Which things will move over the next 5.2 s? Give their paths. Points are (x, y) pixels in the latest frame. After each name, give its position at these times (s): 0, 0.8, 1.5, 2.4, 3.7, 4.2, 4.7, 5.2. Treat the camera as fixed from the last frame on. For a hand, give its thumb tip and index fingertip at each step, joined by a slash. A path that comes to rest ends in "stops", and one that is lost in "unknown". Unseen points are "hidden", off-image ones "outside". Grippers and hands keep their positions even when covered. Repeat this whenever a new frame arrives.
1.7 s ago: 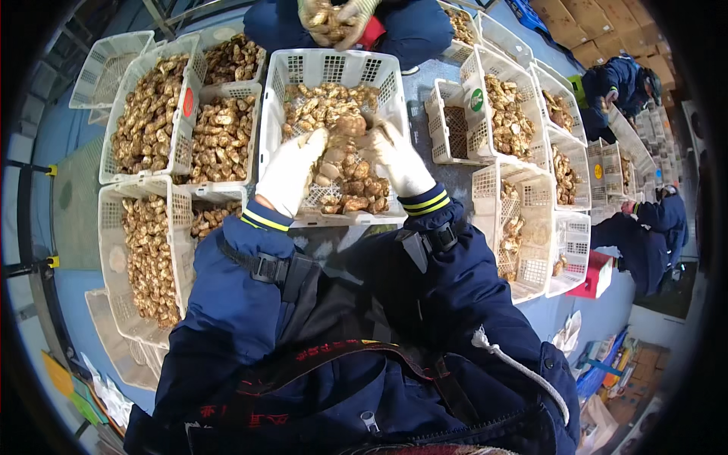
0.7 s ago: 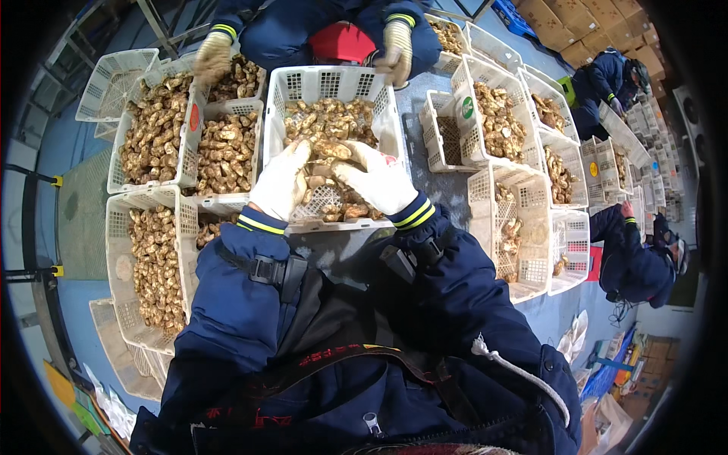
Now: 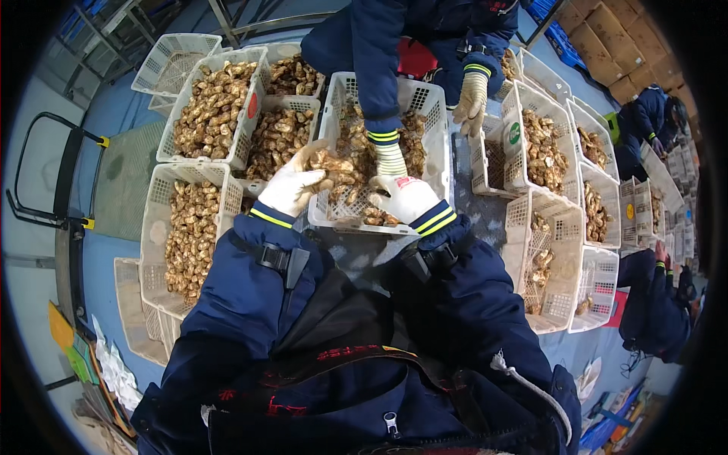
handful of brown mushrooms: (333, 167) (323, 143) (324, 123) hidden hidden hidden (252, 111) (273, 146)
small bunch of brown-capped mushrooms: hidden (437, 212) hidden hidden (387, 187) (387, 188) (384, 186) (390, 190)
left hand: (326, 170)/(326, 143) (293, 129)/(300, 123) (325, 122)/(336, 115) (313, 123)/(331, 118) (227, 108)/(227, 96) (226, 107)/(224, 101) (230, 103)/(253, 92) (252, 140)/(269, 134)
right hand: (374, 199)/(377, 183) (403, 215)/(406, 202) (391, 199)/(399, 185) (377, 168)/(374, 164) (374, 195)/(376, 184) stops

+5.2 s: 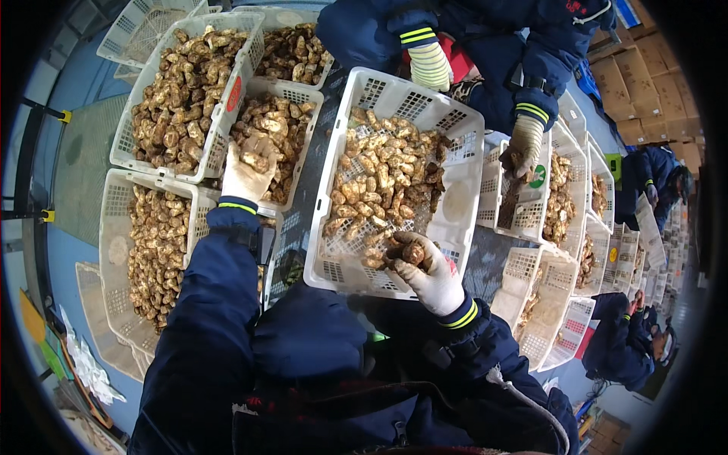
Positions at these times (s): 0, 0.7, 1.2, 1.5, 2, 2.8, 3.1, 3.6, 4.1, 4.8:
handful of brown mushrooms: (256, 152) (243, 148) (262, 133) (248, 149) hidden hidden hidden hidden hidden hidden
small bunch of brown-capped mushrooms: (412, 254) (407, 252) (398, 252) (387, 261) (383, 272) (413, 223) (402, 204) (409, 204) (417, 209) (416, 210)
left hand: (229, 142)/(253, 135) (250, 156)/(237, 142) (224, 129)/(257, 115) (224, 133)/(246, 140) (204, 196)/(230, 185) (417, 216)/(426, 205) (384, 182)/(412, 184) (391, 190)/(408, 180) (389, 190)/(410, 173) (389, 199)/(406, 179)
right hand: (397, 263)/(397, 237) (394, 262)/(395, 237) (381, 265)/(381, 238) (376, 277)/(376, 247) (375, 293)/(370, 254) (402, 246)/(403, 200) (422, 224)/(405, 196) (432, 213)/(388, 214) (420, 244)/(429, 188) (417, 234)/(426, 194)

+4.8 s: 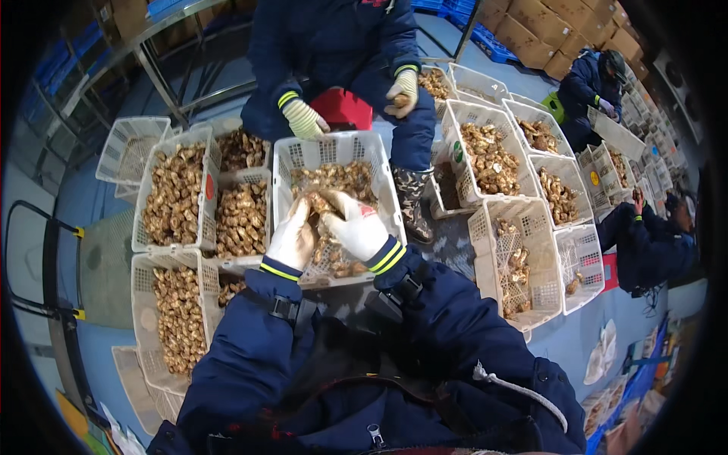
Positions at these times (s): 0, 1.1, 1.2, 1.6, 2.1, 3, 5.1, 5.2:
small bunch of brown-capped mushrooms: (320, 205) (260, 217) (245, 215) hidden hidden hidden hidden hidden
left hand: (297, 203)/(309, 191) (245, 208)/(258, 202) (225, 214)/(237, 210) (236, 189)/(241, 184) (236, 189)/(246, 179) (252, 184)/(264, 173) (266, 193)/(286, 195) (285, 192)/(302, 190)
right hand: (323, 217)/(322, 193) (331, 222)/(331, 202) (341, 221)/(338, 201) (369, 233)/(371, 221) (331, 232)/(324, 222) (337, 233)/(339, 226) (330, 206)/(326, 179) (326, 206)/(324, 178)

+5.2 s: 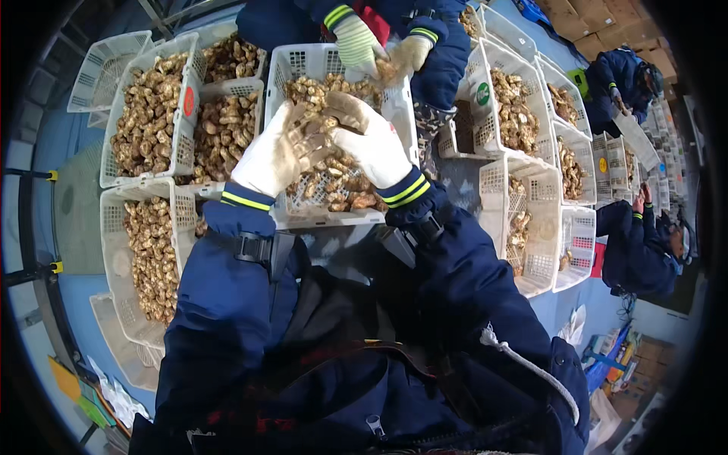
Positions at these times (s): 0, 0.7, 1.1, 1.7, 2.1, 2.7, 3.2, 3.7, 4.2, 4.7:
few tan mushrooms: (328, 123) (284, 106) (162, 151) hidden hidden hidden hidden hidden hidden hidden
bunch of pale thick mushrooms: hidden hidden hidden hidden hidden hidden hidden (286, 107) (259, 113) (319, 130)
left hand: (283, 107)/(305, 106) (261, 105)/(280, 87) (174, 144)/(172, 129) (214, 115)/(209, 101) (237, 109)/(246, 93) (224, 101)/(238, 87) (231, 103)/(251, 85) (261, 99)/(269, 87) (260, 107)/(262, 92) (314, 132)/(323, 114)
right hand: (338, 130)/(338, 94) (340, 167)/(338, 149) (353, 174)/(362, 162) (360, 179)/(360, 170) (326, 180)/(317, 179) (336, 150)/(338, 140) (324, 169)/(330, 158) (300, 118)/(307, 84) (307, 165)/(315, 157) (349, 119)/(344, 124)

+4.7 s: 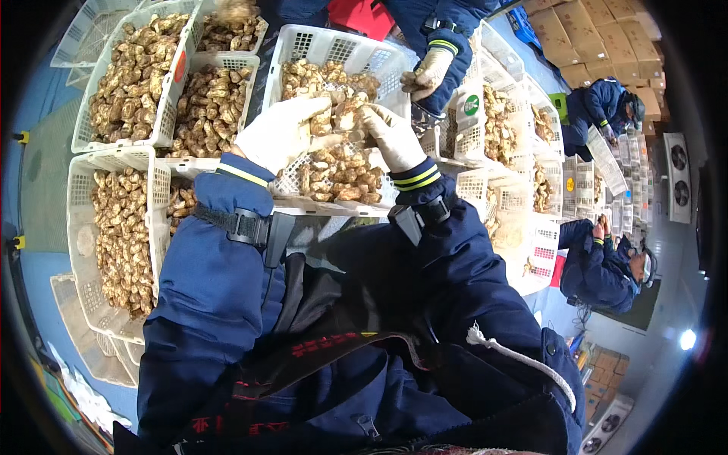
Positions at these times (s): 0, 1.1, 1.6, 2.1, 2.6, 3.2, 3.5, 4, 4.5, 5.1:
bunch of pale thick mushrooms: (326, 118) (269, 75) (288, 81) (294, 73) (264, 88) hidden hidden hidden hidden hidden
mottled tan mushroom: hidden hidden hidden (351, 109) (381, 108) (343, 122) (326, 123) (206, 94) hidden hidden
left hand: (323, 120)/(332, 103) (239, 62)/(272, 55) (305, 96)/(276, 60) (313, 92)/(289, 50) (289, 97)/(266, 75) (329, 123)/(323, 111) (318, 126)/(318, 113) (199, 87)/(211, 83) (364, 158)/(368, 149) (322, 89)/(333, 84)
right hand: (358, 112)/(349, 117) (299, 171)/(301, 162) (287, 185)/(283, 168) (363, 114)/(346, 103) (383, 118)/(376, 102) (353, 140)/(359, 104) (344, 142)/(346, 111) (365, 133)/(374, 98) (363, 174)/(361, 158) (374, 159)/(372, 146)

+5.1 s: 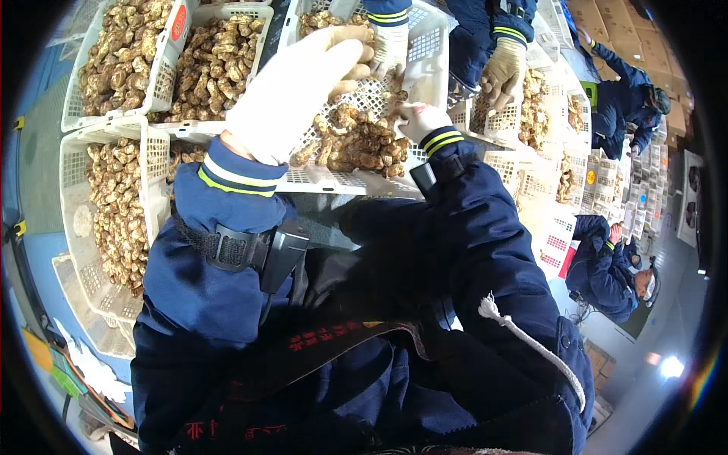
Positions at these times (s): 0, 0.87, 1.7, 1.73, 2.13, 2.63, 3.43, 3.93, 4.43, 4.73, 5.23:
pale stubby mushroom: hidden hidden (290, 27) (293, 27) (357, 54) (469, 97) (402, 82) (373, 78) hidden hidden hidden
long pale mushroom with brown cap: hidden hidden hidden hidden hidden hidden (392, 97) (418, 82) (424, 71) (354, 46) (284, 52)
left hand: (350, 47)/(363, 41) (356, 56)/(362, 48) (322, 57)/(331, 38) (326, 62)/(333, 36) (391, 68)/(395, 66) (499, 130)/(494, 129) (352, 63)/(377, 23) (403, 90)/(403, 81) (394, 86)/(404, 87) (339, 59)/(352, 58) (278, 19)/(301, 21)
right hand: (398, 125)/(395, 110) (373, 141)/(372, 135) (320, 136)/(321, 122) (319, 135)/(322, 121) (331, 118)/(330, 108) (207, 147)/(197, 109) (375, 132)/(380, 105) (418, 99)/(438, 40) (410, 83)/(405, 54) (394, 82)/(393, 49) (367, 125)/(361, 107)

